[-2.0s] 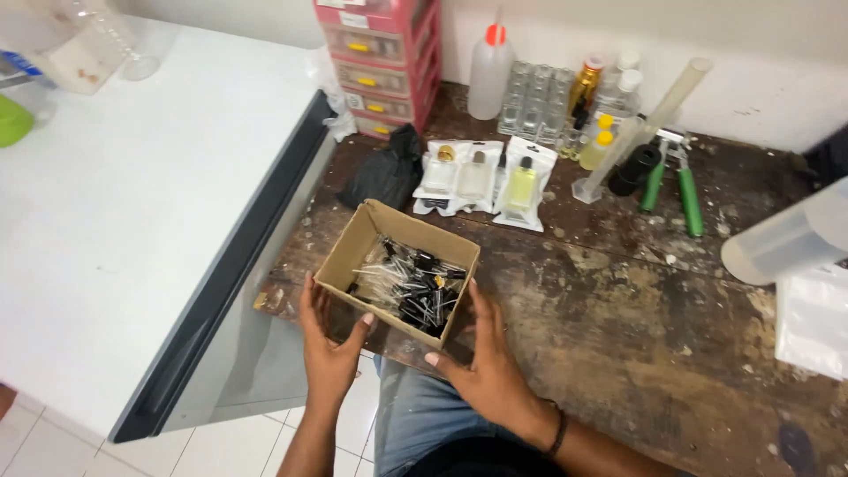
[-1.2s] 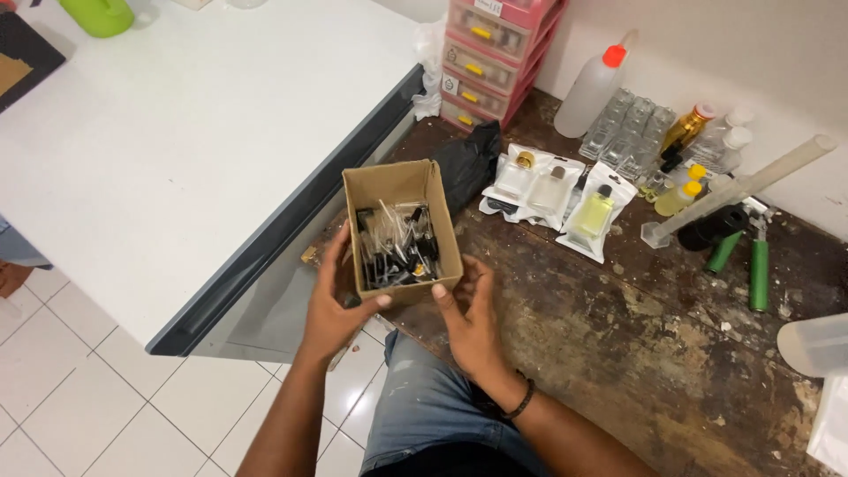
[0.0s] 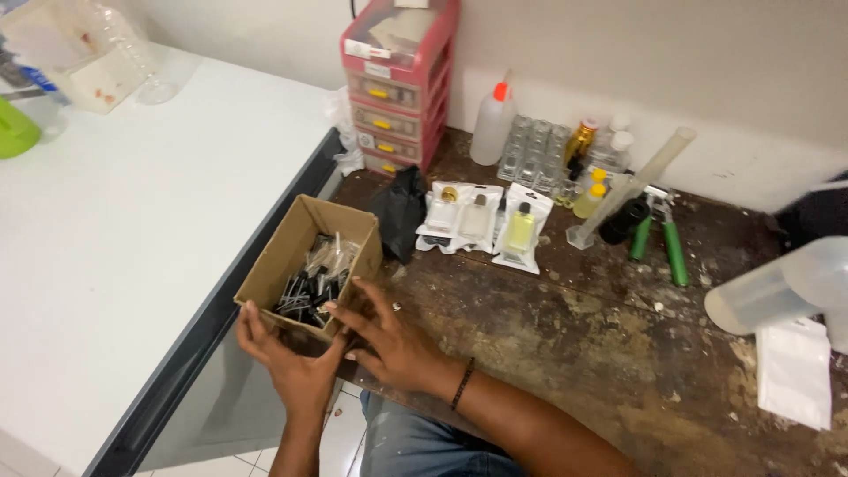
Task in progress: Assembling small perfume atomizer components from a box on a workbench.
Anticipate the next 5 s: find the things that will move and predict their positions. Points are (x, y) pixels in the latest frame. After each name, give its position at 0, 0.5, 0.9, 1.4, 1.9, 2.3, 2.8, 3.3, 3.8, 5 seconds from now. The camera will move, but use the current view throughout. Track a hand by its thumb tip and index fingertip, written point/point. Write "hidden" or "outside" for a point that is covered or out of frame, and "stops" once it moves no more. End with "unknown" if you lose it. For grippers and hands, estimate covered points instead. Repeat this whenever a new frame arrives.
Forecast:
open cardboard box of atomizer parts: (311, 268) (331, 267) (331, 267) (316, 264) (309, 260) stops
short clear graduated cylinder: (600, 212) (600, 212) (600, 212) (600, 212) (600, 212) (600, 212) (599, 207) (601, 277) (596, 282) (600, 262)
large wash bottle with red cap: (782, 288) (782, 288) (782, 288) (782, 288) (782, 288) (782, 288) (782, 288) (782, 288) (782, 288) (735, 289)
left hand: (340, 332)/(249, 303) (430, 339)/(412, 322) (434, 288)/(434, 274) (345, 302)/(331, 295) (543, 303)/(540, 274) (602, 293)/(606, 282) (587, 275)/(591, 270) (603, 279)/(597, 254) (607, 293)/(605, 271) (603, 282)/(599, 259)
right hand: (358, 354)/(332, 304) (474, 337)/(461, 301) (586, 316)/(579, 299) (566, 323)/(560, 306) (573, 314)/(567, 301) (616, 296)/(613, 289) (592, 226)/(609, 211) (600, 282)/(603, 287) (604, 302)/(607, 285) (716, 280)/(824, 273)

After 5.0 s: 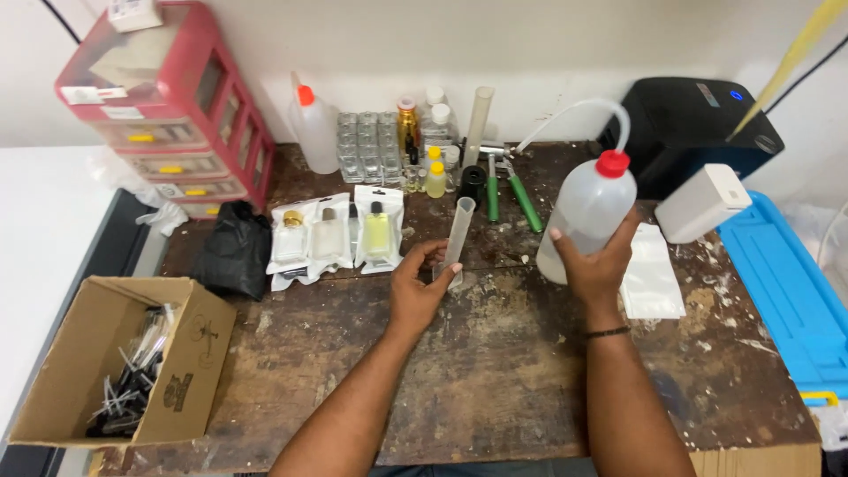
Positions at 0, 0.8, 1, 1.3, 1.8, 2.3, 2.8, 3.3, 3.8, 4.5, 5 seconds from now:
short clear graduated cylinder: (457, 241) (439, 232) stops
large wash bottle with red cap: (587, 217) (546, 234) stops
left hand: (458, 264)/(447, 243) (442, 255)/(429, 236) (439, 256)/(427, 236) (440, 256)/(427, 237) (440, 256)/(428, 236) (440, 256)/(429, 234) (436, 255)/(429, 233) stops
right hand: (548, 228)/(624, 193) (515, 253)/(575, 200) (519, 251)/(579, 200) stops

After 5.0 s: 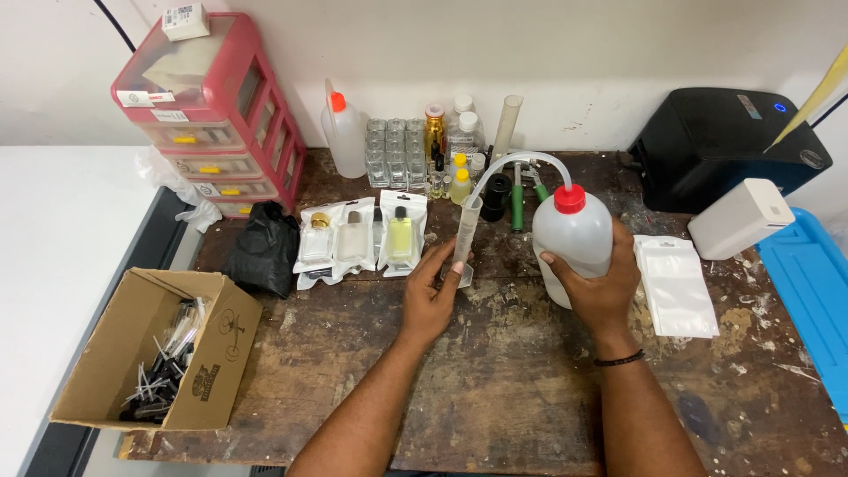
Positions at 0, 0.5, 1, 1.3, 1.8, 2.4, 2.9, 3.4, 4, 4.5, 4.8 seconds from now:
short clear graduated cylinder: (464, 237) (466, 239) (468, 239) (472, 243) (478, 251) (482, 256) stops
large wash bottle with red cap: (572, 245) (574, 245) (572, 245) (642, 224) (645, 225) (648, 222) (649, 222) (651, 222) (633, 234) stops
left hand: (453, 263)/(455, 237) (456, 263)/(459, 238) (458, 264)/(460, 238) (462, 267)/(465, 244) (468, 273)/(471, 252) (478, 277)/(477, 252) (476, 278)/(476, 253) (483, 278)/(479, 253) (478, 277)/(477, 256) (473, 279)/(476, 254) (469, 287)/(468, 259)
right hand: (544, 255)/(605, 213) (545, 253)/(604, 213) (536, 252)/(599, 217) (609, 226)/(683, 211) (615, 218)/(693, 207) (594, 216)/(716, 220) (609, 221)/(718, 218) (602, 212)/(723, 214) (596, 251)/(703, 243) (480, 273)/(488, 254) (478, 274)/(487, 256)

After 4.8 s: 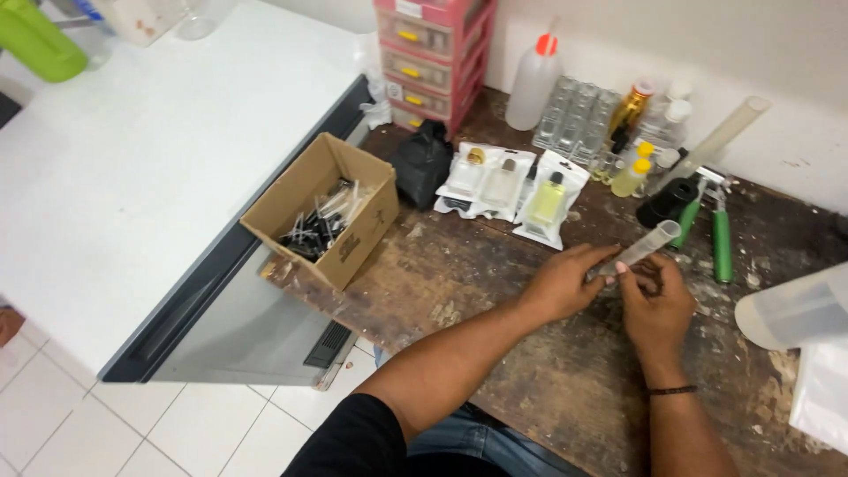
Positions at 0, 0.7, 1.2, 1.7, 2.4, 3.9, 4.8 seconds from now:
open cardboard box of atomizer parts: (321, 212) (321, 212) (324, 210) (394, 258) (512, 250) (553, 258) (553, 258)
left hand: (605, 276)/(618, 248) (579, 284)/(589, 251) (328, 275)/(311, 257) (357, 328)/(357, 320) (434, 269)/(444, 260) (523, 233)/(533, 228) (630, 317)/(655, 291)
right hand: (622, 266)/(641, 254) (603, 283)/(614, 281) (370, 230)/(360, 182) (445, 296)/(449, 280) (541, 320)/(533, 304) (578, 277)/(592, 250) (620, 323)/(624, 308)

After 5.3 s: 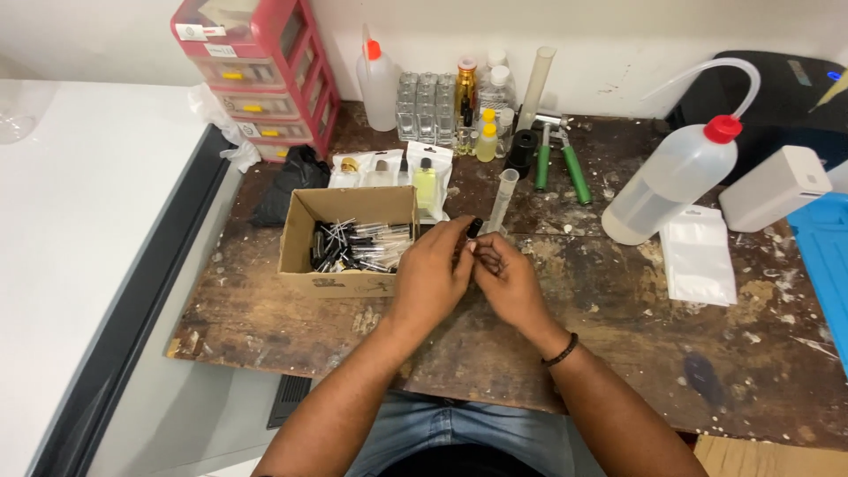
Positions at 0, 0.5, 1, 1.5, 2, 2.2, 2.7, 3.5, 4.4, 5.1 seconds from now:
short clear graduated cylinder: (501, 203) (501, 203) (501, 203) (501, 203) (501, 203) (501, 203) (498, 202) (551, 197) stops
small clear glass vial: (477, 248) (499, 242) (505, 261) (485, 250) (484, 248) (484, 239) (473, 227) (494, 194) (490, 199) (491, 201)
small black atomizer cap: (474, 228) (491, 222) (461, 217) (466, 242) (464, 242) hidden hidden hidden hidden hidden
left hand: (469, 249)/(473, 223) (492, 230)/(490, 217) (460, 224)/(461, 208) (470, 252)/(465, 237) (469, 248)/(468, 224) (484, 242)/(480, 224) (481, 237)/(475, 216) (492, 201)/(492, 181) (485, 214)/(482, 191) (483, 212)/(482, 189)
right hand: (468, 257)/(467, 251) (484, 248)/(492, 247) (503, 274)/(507, 259) (485, 258)/(492, 245) (488, 254)/(495, 243) (488, 250)/(492, 238) (491, 217)/(516, 197) (546, 200)/(554, 178) (546, 200)/(539, 185) (549, 200)/(543, 184)

